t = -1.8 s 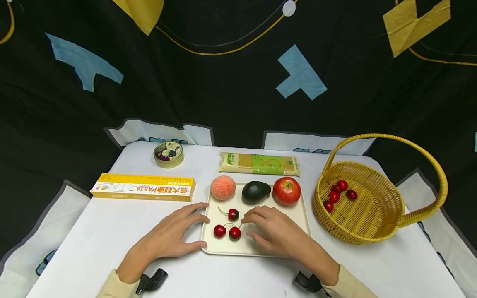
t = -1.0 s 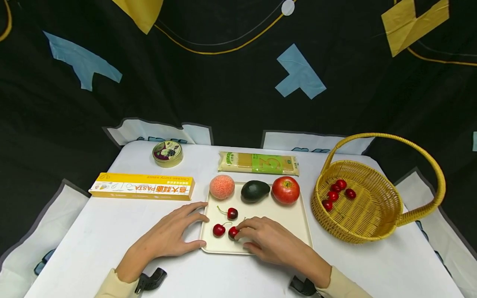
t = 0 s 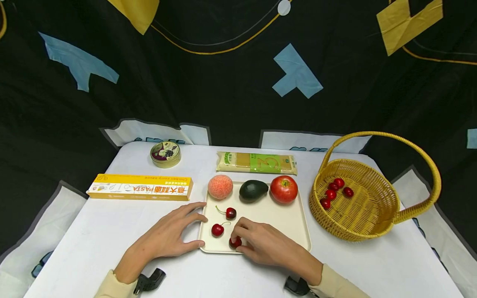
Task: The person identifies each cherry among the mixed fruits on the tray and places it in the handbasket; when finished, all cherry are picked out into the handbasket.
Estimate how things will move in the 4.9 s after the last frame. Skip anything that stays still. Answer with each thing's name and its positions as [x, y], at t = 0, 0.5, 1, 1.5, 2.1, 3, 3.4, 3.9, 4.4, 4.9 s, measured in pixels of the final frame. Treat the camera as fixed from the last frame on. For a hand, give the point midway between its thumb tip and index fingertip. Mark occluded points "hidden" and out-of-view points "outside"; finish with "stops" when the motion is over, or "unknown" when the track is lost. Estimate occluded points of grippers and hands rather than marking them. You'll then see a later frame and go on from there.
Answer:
red cherry: [236, 242] [245, 232] [282, 206] [312, 193] [336, 190] [343, 195] stops
right hand: [230, 244] [239, 234] [275, 208] [305, 196] [326, 192] [333, 196] [332, 198] [331, 194] [302, 181] [268, 185]

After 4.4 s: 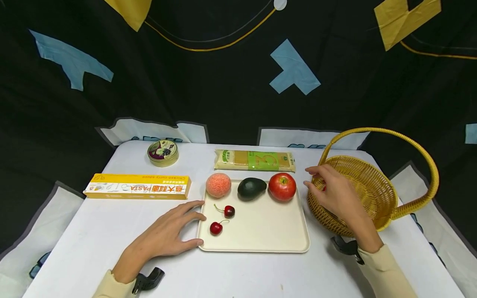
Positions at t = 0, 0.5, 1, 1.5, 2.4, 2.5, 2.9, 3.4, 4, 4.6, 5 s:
dark red cherry: [229, 211] [229, 211] [229, 211] [229, 211] [229, 214] [229, 214] [233, 214] [241, 203] [284, 192] [310, 190] [326, 189]
right hand: [300, 178] [266, 183] [235, 196] [224, 210] [223, 218] [223, 218] [224, 217] [234, 207] [274, 194] [303, 193] [318, 191]

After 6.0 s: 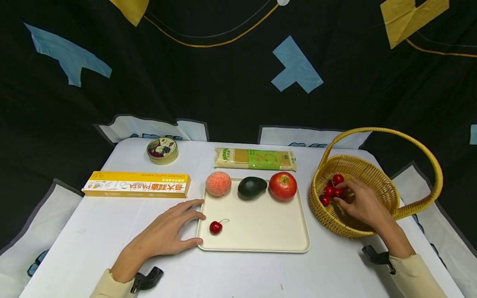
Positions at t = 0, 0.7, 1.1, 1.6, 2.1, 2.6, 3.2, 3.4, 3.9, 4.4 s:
red cherry: [215, 228] [215, 228] [215, 228] [215, 228] [215, 228] [215, 228] [215, 228] [215, 228] [219, 233] [227, 221]
right hand: [329, 194] [329, 196] [330, 195] [315, 182] [280, 182] [237, 194] [214, 225] [210, 233] [211, 236] [221, 224]

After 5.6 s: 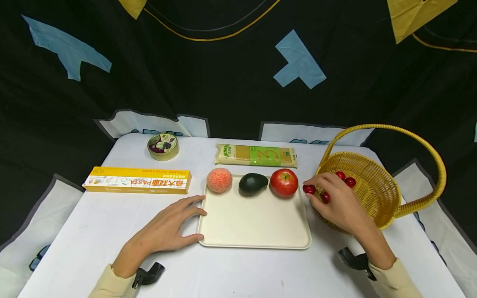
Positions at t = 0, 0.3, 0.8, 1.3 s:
red cherry: [309, 189] [324, 187] [334, 192] [338, 199]
right hand: [300, 192] [314, 189] [325, 193] [328, 200]

